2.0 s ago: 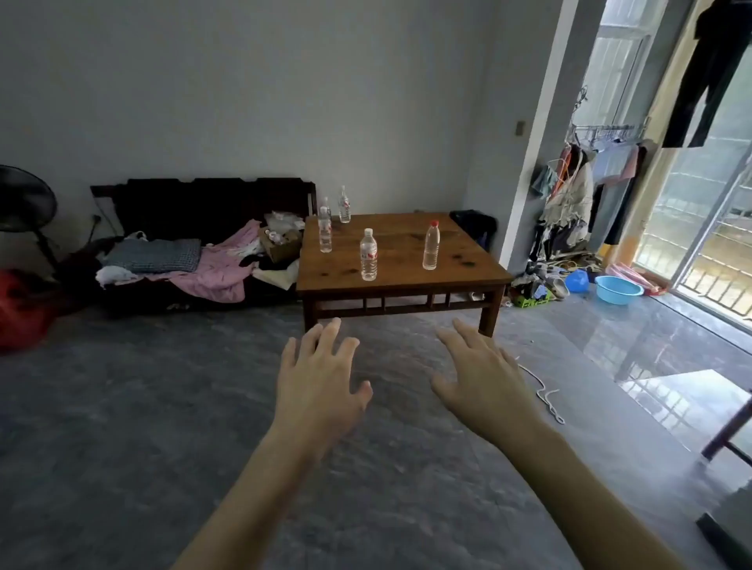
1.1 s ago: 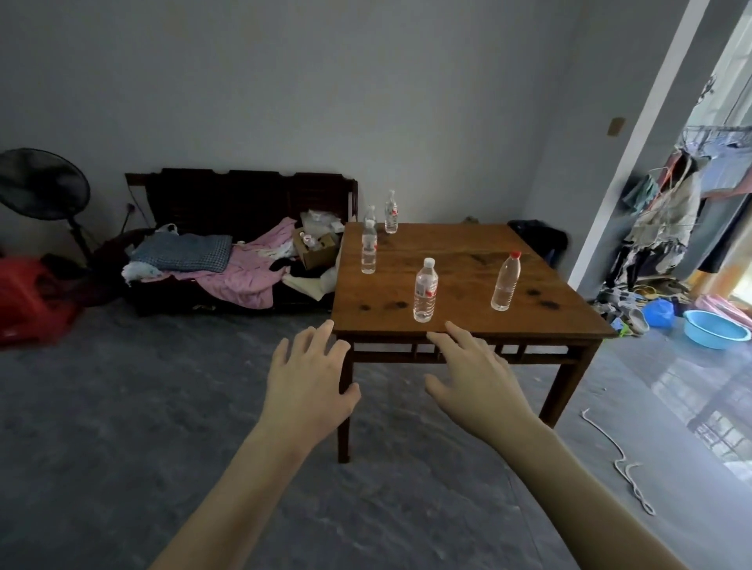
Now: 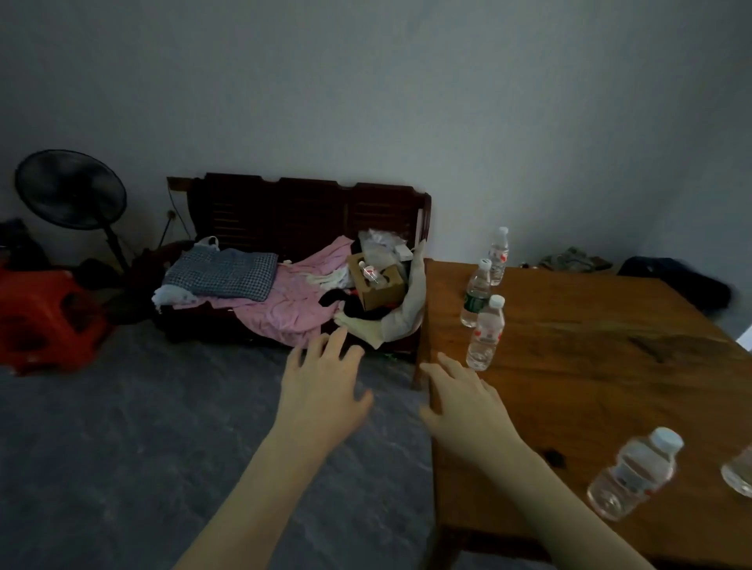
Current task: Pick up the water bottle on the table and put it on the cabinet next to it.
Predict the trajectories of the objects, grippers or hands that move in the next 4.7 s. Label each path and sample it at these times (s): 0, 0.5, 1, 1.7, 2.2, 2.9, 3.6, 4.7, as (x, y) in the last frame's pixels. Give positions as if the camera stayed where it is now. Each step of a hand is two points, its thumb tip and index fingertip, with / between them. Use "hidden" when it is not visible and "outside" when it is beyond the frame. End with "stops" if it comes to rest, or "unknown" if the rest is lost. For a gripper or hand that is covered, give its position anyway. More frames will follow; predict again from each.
clear water bottle with white cap and red label: (497, 257) (497, 257) (497, 257) (497, 257) (497, 257) (497, 257) (512, 194) (532, 202)
left hand: (375, 384)/(364, 345) (337, 289)/(334, 270) (380, 232)/(380, 221) (460, 220)/(467, 214) (482, 234)/(492, 231) (494, 253)/(503, 247) (509, 188)/(521, 179) (511, 196)/(545, 187)
right hand: (416, 404)/(420, 357) (375, 313)/(385, 290) (400, 246)/(409, 234) (447, 232)/(459, 228) (472, 237)/(486, 238) (481, 245)/(498, 247) (497, 216)/(511, 222) (527, 248)/(515, 247)

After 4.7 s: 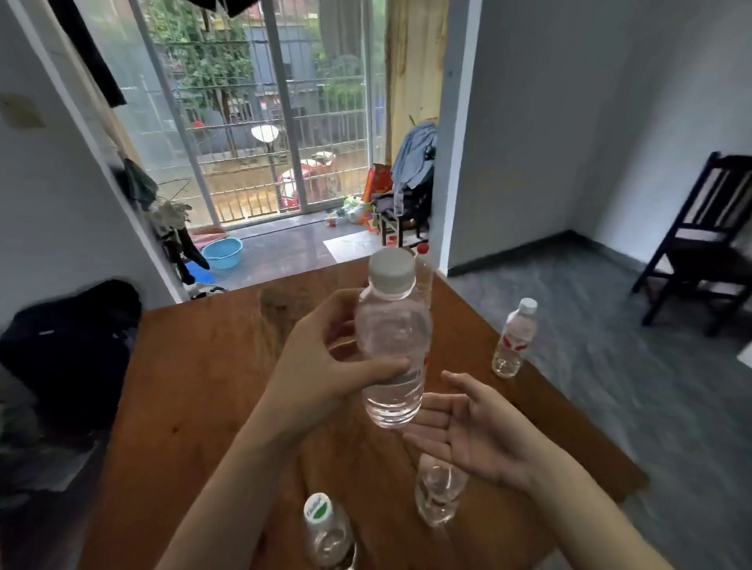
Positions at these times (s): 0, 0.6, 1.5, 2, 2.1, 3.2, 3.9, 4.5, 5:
clear water bottle with white cap and red label: (394, 343) (730, 381) outside outside outside outside outside outside outside
left hand: (410, 376)/(387, 305) outside/(739, 331) outside outside outside outside outside outside outside
right hand: (434, 378)/(401, 409) (731, 438)/(680, 451) outside outside outside outside outside outside outside

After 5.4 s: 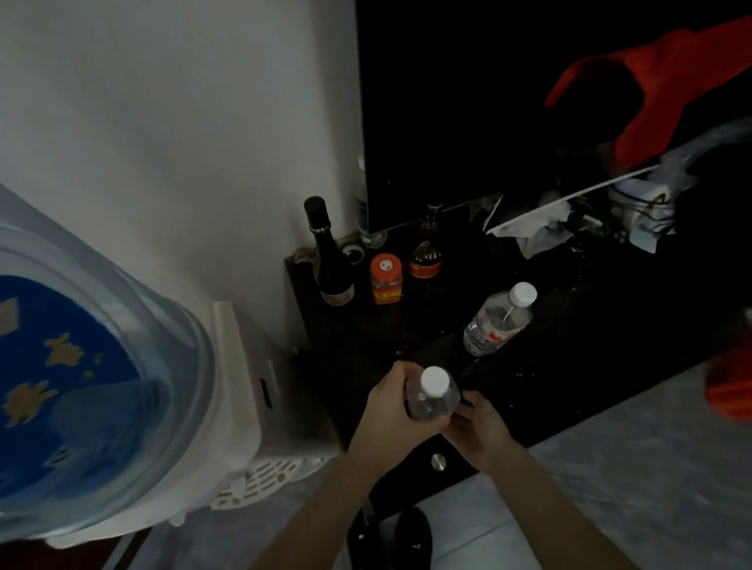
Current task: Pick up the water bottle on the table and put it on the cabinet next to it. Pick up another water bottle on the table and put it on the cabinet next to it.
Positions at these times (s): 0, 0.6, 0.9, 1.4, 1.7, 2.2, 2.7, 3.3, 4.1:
clear water bottle with white cap and red label: (431, 396) (453, 382) (451, 395) (451, 395) (451, 395) hidden hidden hidden hidden
left hand: (447, 412)/(425, 377) (468, 405)/(444, 367) (447, 432)/(427, 359) (305, 454)/(274, 384) outside unknown
right hand: (461, 400)/(442, 404) (469, 389)/(457, 388) (496, 370)/(483, 373) (376, 430)/(372, 354) outside unknown

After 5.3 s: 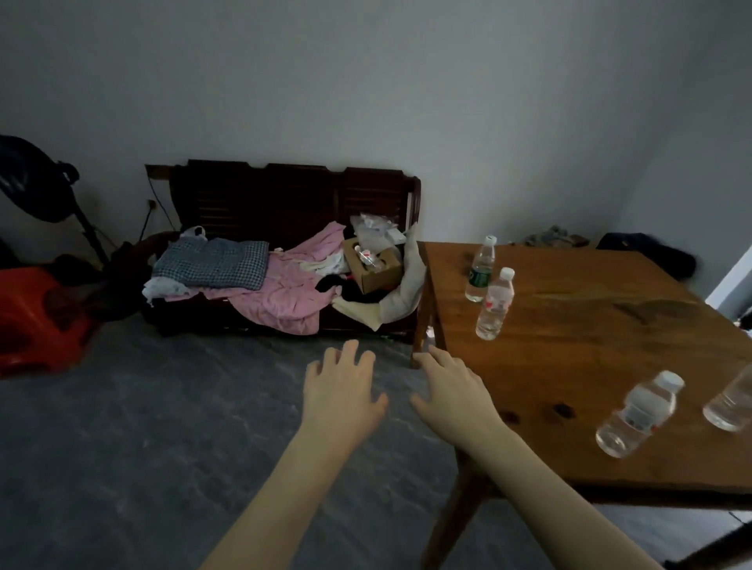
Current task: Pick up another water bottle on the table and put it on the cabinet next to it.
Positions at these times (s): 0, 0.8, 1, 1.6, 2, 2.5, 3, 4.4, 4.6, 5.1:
clear water bottle with green label: (481, 270) (481, 270) (481, 270) (481, 270) (481, 270) (484, 268) (508, 220) (535, 197) (538, 206) (491, 251)
left hand: (389, 388)/(374, 354) (410, 232)/(407, 220) (428, 214)/(424, 206) (475, 218)/(483, 211) (484, 245)/(508, 242) (477, 259)/(493, 257) (505, 210)/(523, 197) (530, 179)/(553, 177) (532, 184)/(562, 187) (475, 223)/(505, 235)
right hand: (410, 393)/(413, 349) (421, 255)/(428, 240) (438, 230)/(444, 217) (484, 221)/(498, 214) (505, 235)/(523, 237) (505, 250)/(524, 253) (502, 256)/(506, 262) (530, 234)/(513, 239) (528, 249)/(515, 252) (470, 323)/(477, 319)

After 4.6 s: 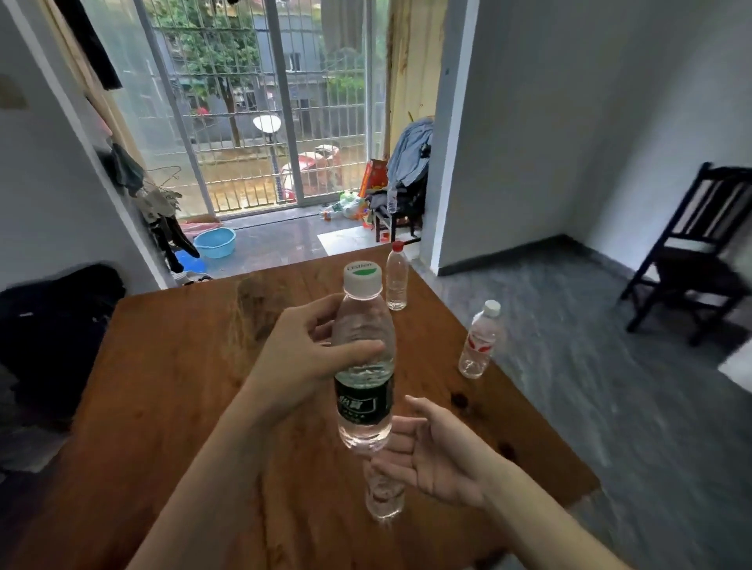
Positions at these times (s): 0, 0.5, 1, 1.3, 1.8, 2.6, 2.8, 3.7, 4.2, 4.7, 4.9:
clear water bottle with green label: (364, 361) (714, 428) outside outside outside outside outside outside outside outside outside
left hand: (382, 351)/(374, 305) outside outside outside outside outside outside outside outside outside outside
right hand: (398, 401)/(362, 433) (684, 479)/(617, 479) outside outside outside outside outside outside outside outside outside

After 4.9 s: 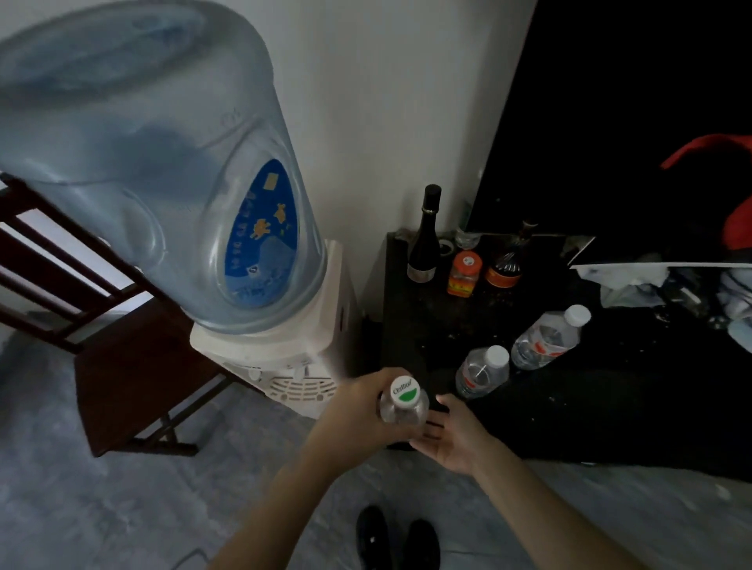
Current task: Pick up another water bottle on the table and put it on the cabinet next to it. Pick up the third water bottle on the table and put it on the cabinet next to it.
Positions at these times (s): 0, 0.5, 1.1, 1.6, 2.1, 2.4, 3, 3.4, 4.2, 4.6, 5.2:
clear water bottle with green label: (403, 404) (411, 408) (418, 412) (418, 412) (418, 412) (418, 412) hidden hidden hidden hidden hidden
left hand: (422, 425)/(416, 382) (427, 421)/(421, 392) (394, 394)/(409, 353) (383, 356)/(364, 307) (307, 394)/(275, 330) (227, 410)/(173, 351) unknown
right hand: (432, 399)/(411, 418) (440, 400)/(424, 412) (444, 407)/(434, 407) (443, 329)/(444, 281) (348, 327)/(341, 268) (271, 363)/(253, 301) outside unknown

